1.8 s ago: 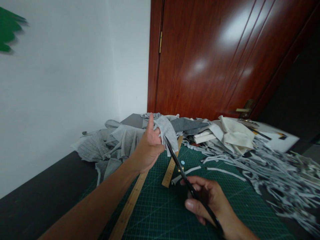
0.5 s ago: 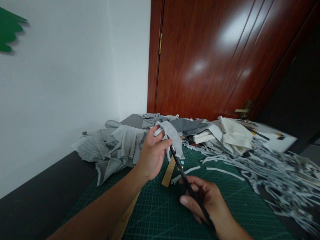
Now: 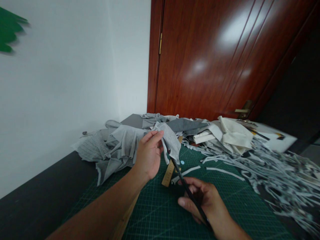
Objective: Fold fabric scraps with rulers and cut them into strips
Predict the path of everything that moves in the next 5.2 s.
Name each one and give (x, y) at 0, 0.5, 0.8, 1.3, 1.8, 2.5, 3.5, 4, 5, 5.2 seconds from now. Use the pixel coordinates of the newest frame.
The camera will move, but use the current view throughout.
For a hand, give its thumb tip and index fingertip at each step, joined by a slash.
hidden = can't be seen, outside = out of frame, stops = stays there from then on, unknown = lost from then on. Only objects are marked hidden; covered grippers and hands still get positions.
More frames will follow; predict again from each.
small grey fabric piece: (170, 140) (169, 142) (168, 141) (169, 145) (169, 147) (171, 147) (171, 152) (170, 158) (179, 152) (179, 153)
left hand: (169, 132)/(163, 136) (168, 135)/(168, 133) (170, 138)/(172, 132) (171, 140)/(173, 133) (173, 142)/(170, 128) (177, 142)/(169, 127) (175, 147)/(167, 133) (172, 141)/(166, 142) stops
right hand: (175, 207)/(175, 190) (180, 204)/(177, 186) (186, 206)/(178, 186) (185, 206)/(179, 185) (185, 205)/(179, 186) (184, 201)/(179, 186) (185, 198)/(179, 187) (183, 199)/(178, 187) (189, 200)/(181, 189) (190, 199)/(181, 188)

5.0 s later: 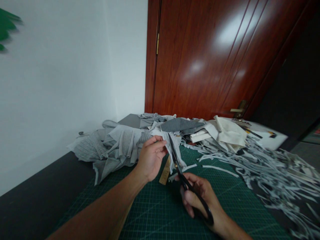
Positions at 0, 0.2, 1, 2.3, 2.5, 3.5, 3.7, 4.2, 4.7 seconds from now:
black tailor scissors: (183, 180) (184, 180) (184, 181) (184, 180) (184, 179) (224, 172) (222, 174) (219, 172) (221, 175)
small grey fabric piece: (175, 151) (176, 151) (177, 152) (184, 158) (185, 158) (191, 168) (188, 167) (184, 150) (184, 175)
short grey fabric strip: hidden hidden hidden (167, 161) (168, 161) (153, 154) stops
left hand: (170, 142)/(163, 143) (169, 142)/(164, 142) (170, 143)/(165, 143) (170, 147)/(164, 147) (171, 149)/(170, 147) (191, 181)/(189, 169) (191, 187)/(192, 184) (181, 141)/(179, 142) (187, 160)/(182, 158)
right hand: (185, 195)/(177, 186) (185, 195)/(178, 186) (184, 192)/(177, 186) (175, 197)/(176, 185) (175, 195)/(176, 185) (230, 187)/(223, 176) (230, 188)/(223, 181) (232, 189)/(218, 170) (196, 157)/(200, 162)

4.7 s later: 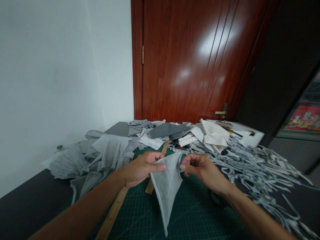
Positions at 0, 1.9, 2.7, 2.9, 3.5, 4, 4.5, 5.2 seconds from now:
small grey fabric piece: (167, 183) (117, 147) (110, 142) stops
large white fabric piece: (150, 141) (150, 141) (149, 131) (150, 130) (183, 148) (163, 149) (173, 225) (162, 218)
left hand: (169, 168)/(166, 166) (120, 142)/(116, 132) (151, 117)/(149, 116) (151, 109)/(152, 111) (179, 141)/(176, 132) (164, 123)/(154, 121) (173, 237)/outside outside/(161, 194)
right hand: (178, 164)/(184, 168) (182, 188)/(183, 188) (188, 190)/(188, 197) (190, 183)/(189, 186) (188, 122)/(190, 131) (192, 130)/(194, 134) (207, 193)/(191, 194) outside/(164, 197)

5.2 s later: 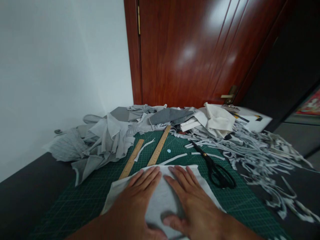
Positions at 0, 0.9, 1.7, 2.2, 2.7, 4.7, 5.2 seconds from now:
large white fabric piece: (162, 197) (168, 192) (168, 192) (168, 190) (168, 190) (172, 198) (172, 198)
left hand: outside/(162, 175) (177, 220)/(180, 177) (167, 227)/(173, 174) (160, 211)/(168, 192) (168, 198)/(179, 192) unknown
right hand: (167, 224)/(165, 178) (186, 228)/(181, 172) (174, 210)/(167, 166) (168, 200)/(161, 191) (163, 200)/(150, 181) (133, 231)/(127, 196) (138, 210)/(121, 195)

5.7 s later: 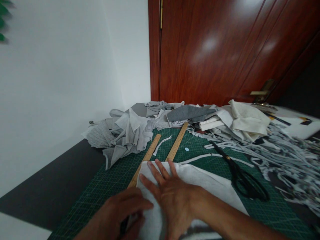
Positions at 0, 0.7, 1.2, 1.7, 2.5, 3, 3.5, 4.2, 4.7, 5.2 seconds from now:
long wooden ruler: (139, 171) (139, 166) (130, 175) (148, 184) (140, 183) (151, 182) (150, 172) (149, 162) (151, 163) (151, 167)
left hand: (141, 213)/(154, 213) (130, 182)/(139, 171) (144, 164)/(143, 178) (158, 188)/(156, 199) (144, 216)/(149, 187) (153, 218)/(155, 176) unknown
right hand: (156, 200)/(138, 178) (153, 199)/(138, 173) (151, 197)/(140, 172) outside/(139, 179) (150, 212)/(143, 170) (155, 236)/(141, 179) (153, 225)/(146, 168) (156, 232)/(147, 170) outside/(150, 170) (185, 221)/(179, 190)

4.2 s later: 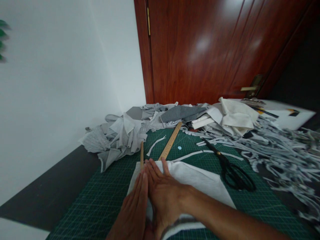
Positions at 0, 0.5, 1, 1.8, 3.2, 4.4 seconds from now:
long wooden ruler: (142, 163) (143, 164) (143, 167) (144, 178) stops
left hand: (148, 212)/(146, 180) (146, 217)/(150, 184) (149, 216)/(154, 184) (191, 154)/(187, 153) (185, 198)/(188, 168) (173, 139)/(172, 133)
right hand: (147, 228)/(139, 171) outside/(142, 171) (174, 215)/(170, 187) (185, 215)/(180, 167) (200, 234)/(185, 166) (198, 231)/(181, 164)

